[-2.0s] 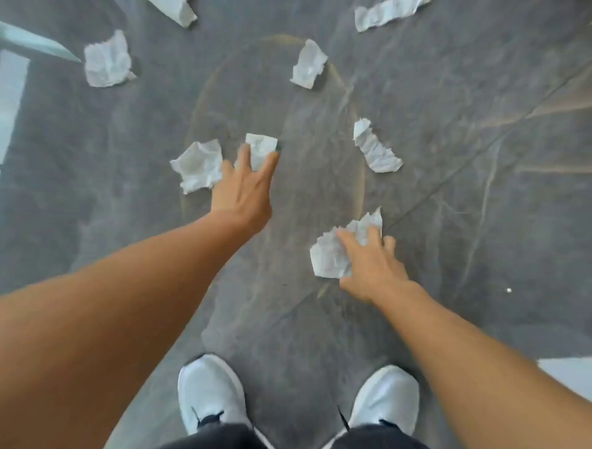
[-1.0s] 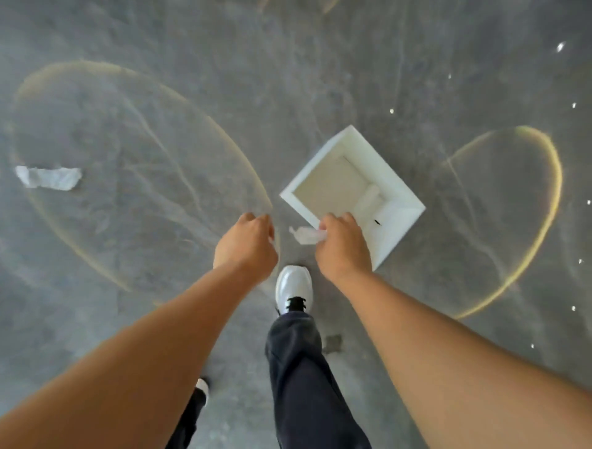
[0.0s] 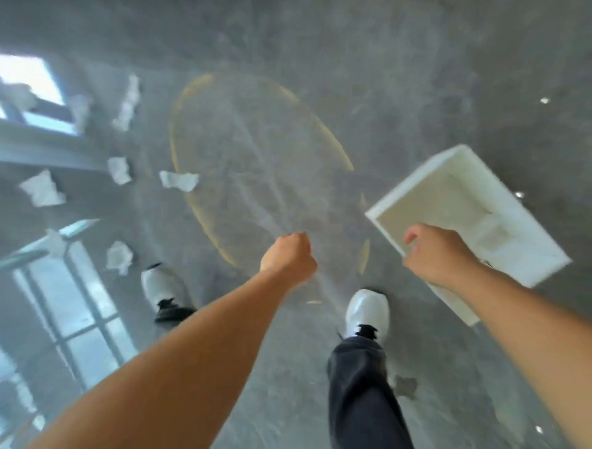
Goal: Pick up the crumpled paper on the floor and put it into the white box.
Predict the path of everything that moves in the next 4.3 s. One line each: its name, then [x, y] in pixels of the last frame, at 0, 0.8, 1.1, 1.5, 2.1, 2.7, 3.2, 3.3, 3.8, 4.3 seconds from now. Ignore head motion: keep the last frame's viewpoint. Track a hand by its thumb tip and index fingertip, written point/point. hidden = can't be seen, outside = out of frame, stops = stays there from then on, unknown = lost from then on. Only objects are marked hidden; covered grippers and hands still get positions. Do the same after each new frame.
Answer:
crumpled white paper: [119, 257] [119, 249] [132, 256] [169, 216] [416, 255] hidden hidden hidden hidden hidden
crumpled white paper strip: [179, 181] [172, 177] [194, 189] [226, 205] [474, 290] hidden hidden hidden hidden hidden
long crumpled white paper strip: [128, 103] [128, 103] [128, 103] [128, 103] [128, 103] [128, 103] [128, 103] [128, 103] [128, 103] [133, 123]
left hand: [301, 257]/[307, 252] [126, 259]/[119, 245] [129, 259]/[129, 258] [166, 222]/[168, 216] [414, 263]/[413, 252] [391, 250]/[394, 235] [110, 186]/[119, 174] [54, 179]/[62, 167] [96, 168]/[100, 151] [115, 167]/[120, 161]
right hand: [405, 258]/[403, 243] [166, 196]/[160, 179] [194, 198]/[190, 196] [218, 202]/[214, 201] [490, 291]/[482, 282] [463, 294]/[463, 277] [194, 186]/[203, 176] [130, 165]/[143, 153] [110, 123]/[106, 108] [140, 120]/[139, 117]

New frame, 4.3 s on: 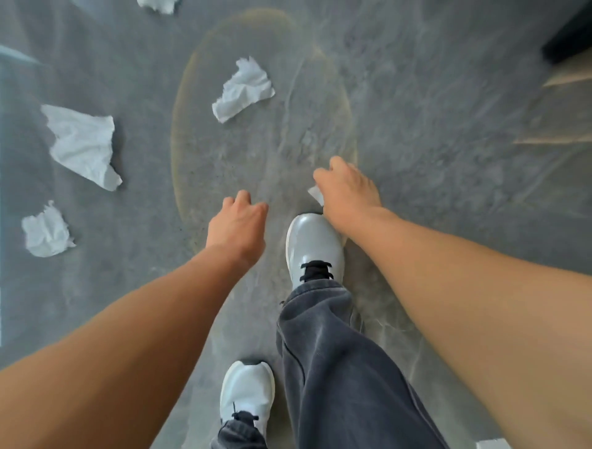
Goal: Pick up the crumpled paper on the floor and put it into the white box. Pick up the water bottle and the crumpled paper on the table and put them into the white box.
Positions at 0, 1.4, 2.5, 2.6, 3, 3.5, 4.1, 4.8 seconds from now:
left hand: [245, 228]/[256, 222] outside unknown
right hand: [329, 194]/[328, 186] outside unknown

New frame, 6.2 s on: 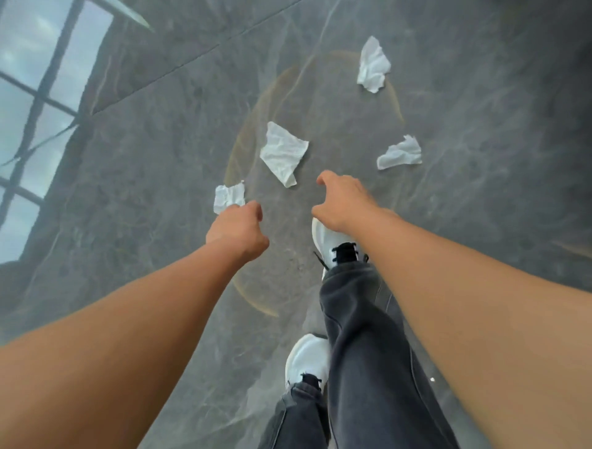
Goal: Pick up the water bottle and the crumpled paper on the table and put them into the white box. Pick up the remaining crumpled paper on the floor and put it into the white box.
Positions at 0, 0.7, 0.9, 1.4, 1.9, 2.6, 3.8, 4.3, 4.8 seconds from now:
crumpled white paper: [229, 197] [275, 197] [329, 216] outside hidden hidden hidden hidden hidden
large crumpled white paper sheet: [282, 153] [317, 166] [417, 214] outside outside hidden hidden hidden hidden
oblong crumpled white paper: [401, 154] [401, 154] [401, 154] [401, 154] [401, 154] [401, 154] [401, 154] [401, 154] [436, 106]
crumpled white paper: [373, 65] [373, 65] [373, 65] [373, 65] [373, 65] [373, 65] [373, 65] [382, 64] [395, 109]
left hand: [258, 236]/[259, 216] [267, 203]/[273, 201] [321, 227]/[325, 226] outside outside outside [415, 117]/[410, 104] [374, 77]/[382, 65] [382, 93]/[386, 95]
right hand: [320, 204]/[321, 183] [327, 174]/[322, 166] [416, 231]/[406, 213] outside outside outside [464, 143]/[458, 118] [397, 138]/[390, 127] [471, 87]/[463, 90]

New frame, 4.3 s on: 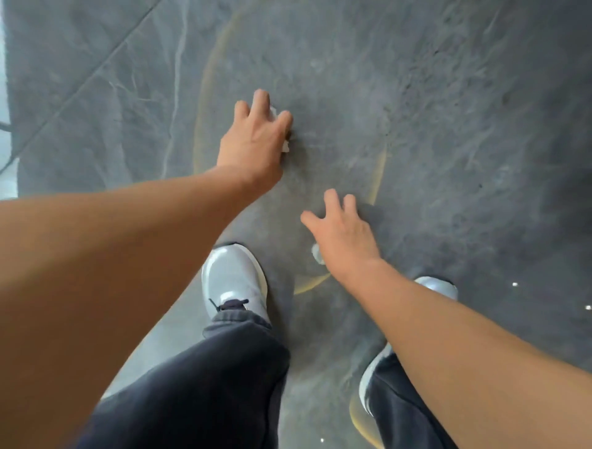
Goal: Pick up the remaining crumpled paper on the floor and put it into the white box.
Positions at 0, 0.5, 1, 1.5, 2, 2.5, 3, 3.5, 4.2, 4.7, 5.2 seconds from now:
oblong crumpled white paper: [319, 252] [360, 236] outside outside outside hidden hidden hidden hidden hidden hidden
crumpled white paper: [279, 130] [291, 245] [312, 442] hidden hidden hidden hidden hidden hidden hidden hidden
left hand: [270, 157]/[280, 132] [264, 236]/[280, 222] outside outside outside outside outside outside outside outside outside
right hand: [326, 236]/[312, 220] [404, 223]/[394, 219] outside outside outside outside outside outside unknown

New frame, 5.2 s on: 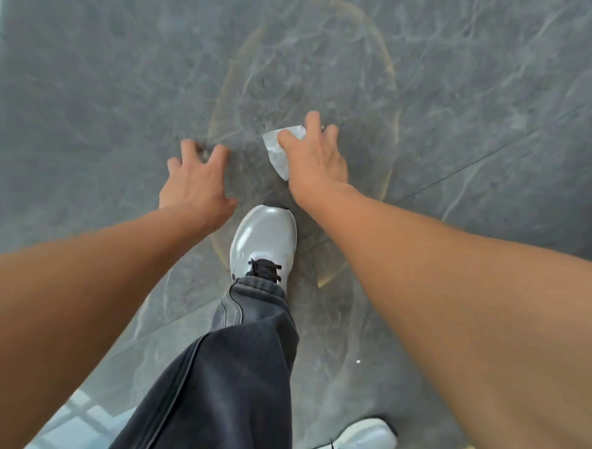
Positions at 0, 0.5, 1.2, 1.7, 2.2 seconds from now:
squarish crumpled white paper: [282, 150] [479, 273] outside outside outside
left hand: [233, 200]/[224, 158] [332, 252]/[332, 239] outside outside outside
right hand: [303, 174]/[286, 146] [495, 270]/[484, 259] outside outside outside

